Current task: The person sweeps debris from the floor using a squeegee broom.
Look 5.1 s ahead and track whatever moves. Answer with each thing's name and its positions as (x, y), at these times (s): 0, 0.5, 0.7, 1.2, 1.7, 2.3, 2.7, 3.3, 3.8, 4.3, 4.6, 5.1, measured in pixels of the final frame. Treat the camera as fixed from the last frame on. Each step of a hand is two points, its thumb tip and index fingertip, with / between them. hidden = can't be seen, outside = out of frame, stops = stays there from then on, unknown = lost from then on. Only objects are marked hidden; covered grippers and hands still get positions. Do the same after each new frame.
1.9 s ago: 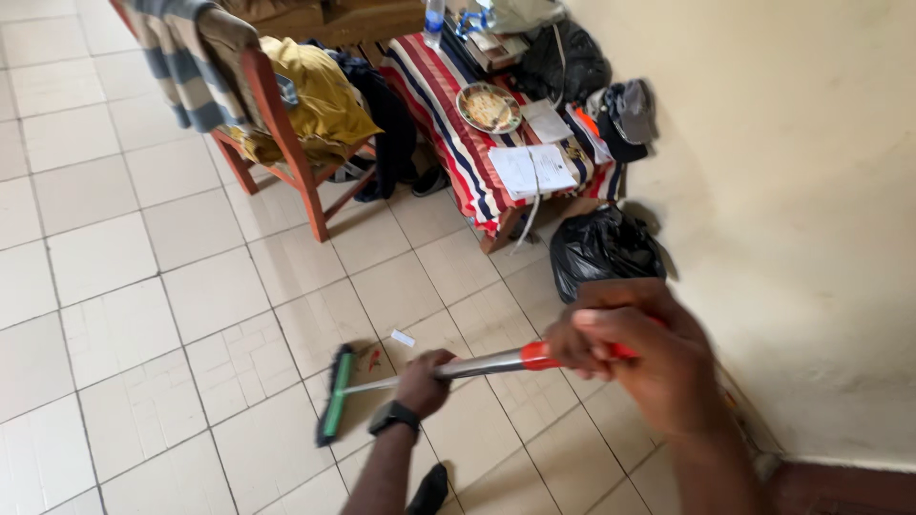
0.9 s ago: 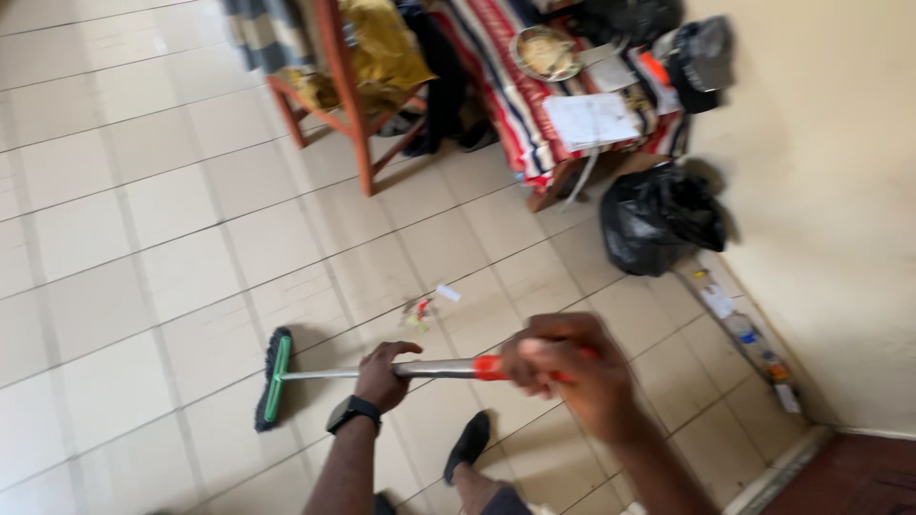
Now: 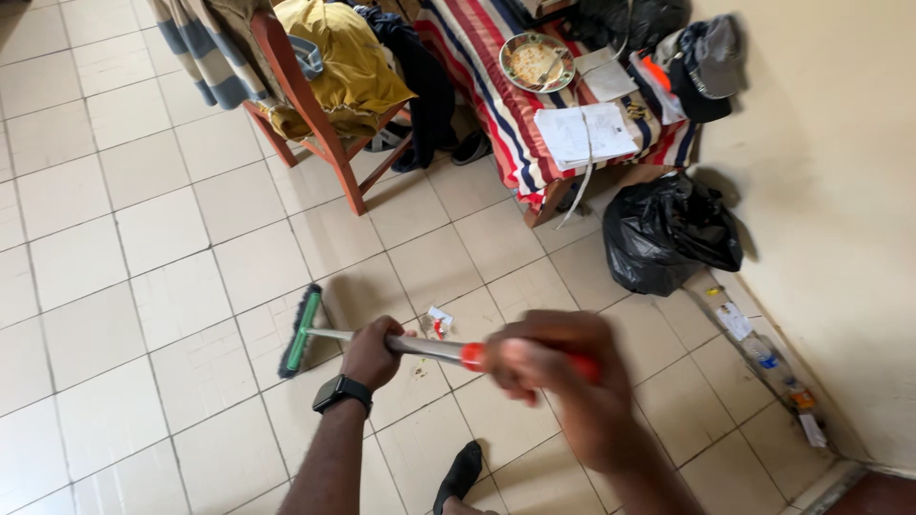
green broom with metal pole and red grip: (406, 345) (477, 329) (510, 321) (433, 253) (440, 304) (454, 299) (503, 365) (623, 449) (487, 354) (608, 443) (513, 382) (501, 390)
small pile of paper scraps and debris: (437, 326) (437, 326) (424, 318) (441, 331) (441, 331) (441, 331) (441, 331) (441, 331) (441, 331) (479, 362) (456, 354) (456, 354)
left hand: (412, 332)/(398, 337) (472, 332)/(467, 331) (508, 329)/(505, 329) (439, 269)/(433, 268) (450, 316)/(455, 315) (461, 308)/(455, 288) (498, 363)/(508, 341) (596, 426)/(582, 423) (479, 351)/(480, 330) (586, 431)/(596, 420) (514, 367)/(503, 367) (493, 378)/(505, 378)
right hand: (522, 346)/(532, 390) (636, 314)/(637, 347) (701, 291)/(693, 330) (514, 246)/(492, 267) (533, 339)/(519, 383) (486, 344)/(461, 354) (579, 447)/(557, 448) outside (570, 421)/(547, 448) outside (697, 513)/outside (687, 506)/outside

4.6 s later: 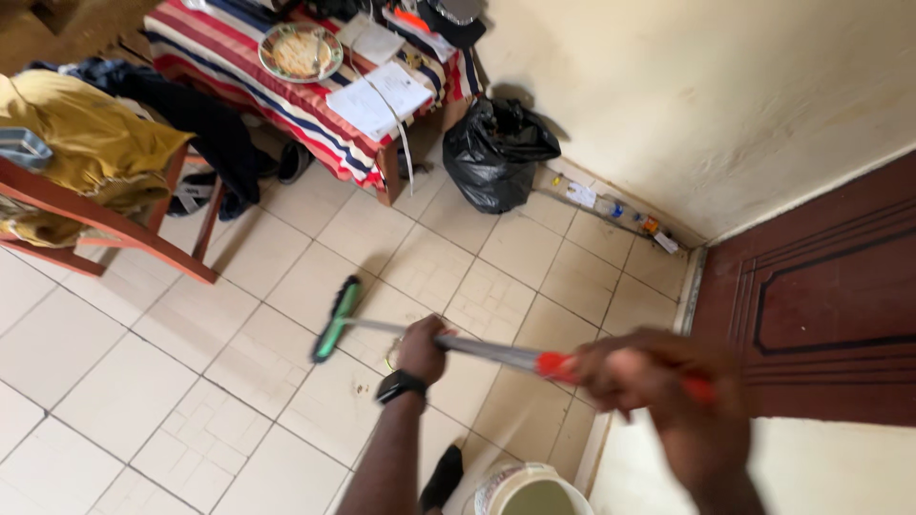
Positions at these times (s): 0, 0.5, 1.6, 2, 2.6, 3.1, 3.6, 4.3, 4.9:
green broom with metal pole and red grip: (454, 343) (447, 359) (460, 355) (533, 318) outside outside outside (663, 494) (862, 512)
small pile of paper scraps and debris: (392, 356) (392, 356) (392, 356) (425, 330) (411, 353) stops
left hand: (453, 328)/(444, 335) (442, 349)/(451, 342) (434, 365)/(446, 352) (527, 313)/(525, 315) (326, 468)/(307, 474) (388, 500)/(396, 487) (476, 453)/(488, 442) (576, 443)/(574, 387) (568, 421)/(555, 368)
right hand: (634, 357)/(606, 390) (625, 357)/(620, 395) (617, 325)/(586, 334) (801, 232)/(835, 272) outside outside outside (780, 478)/(751, 448) outside

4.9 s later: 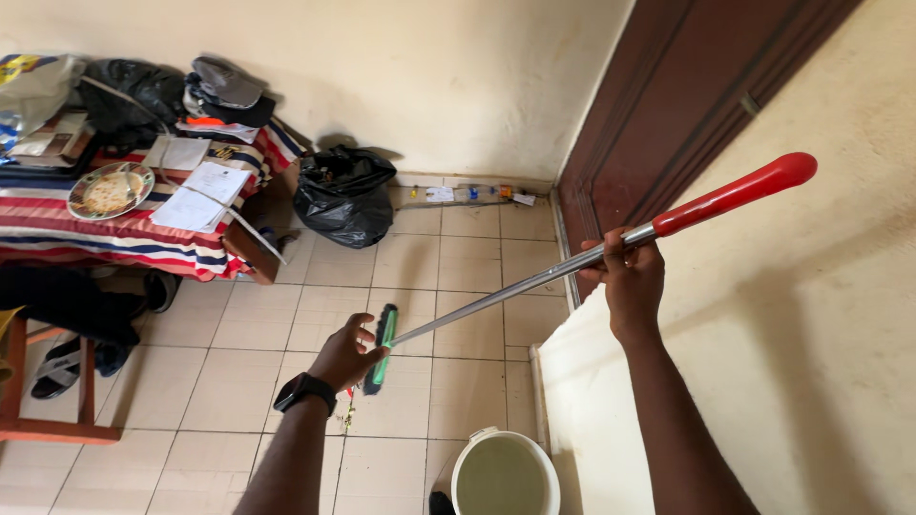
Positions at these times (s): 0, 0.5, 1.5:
green broom with metal pole and red grip: (515, 289) (578, 302) (589, 324)
left hand: (388, 351)/(371, 318) (395, 354)/(381, 327) (333, 399)/(314, 374)
right hand: (612, 231)/(609, 237) (646, 258)/(640, 263) (459, 322)/(459, 326)

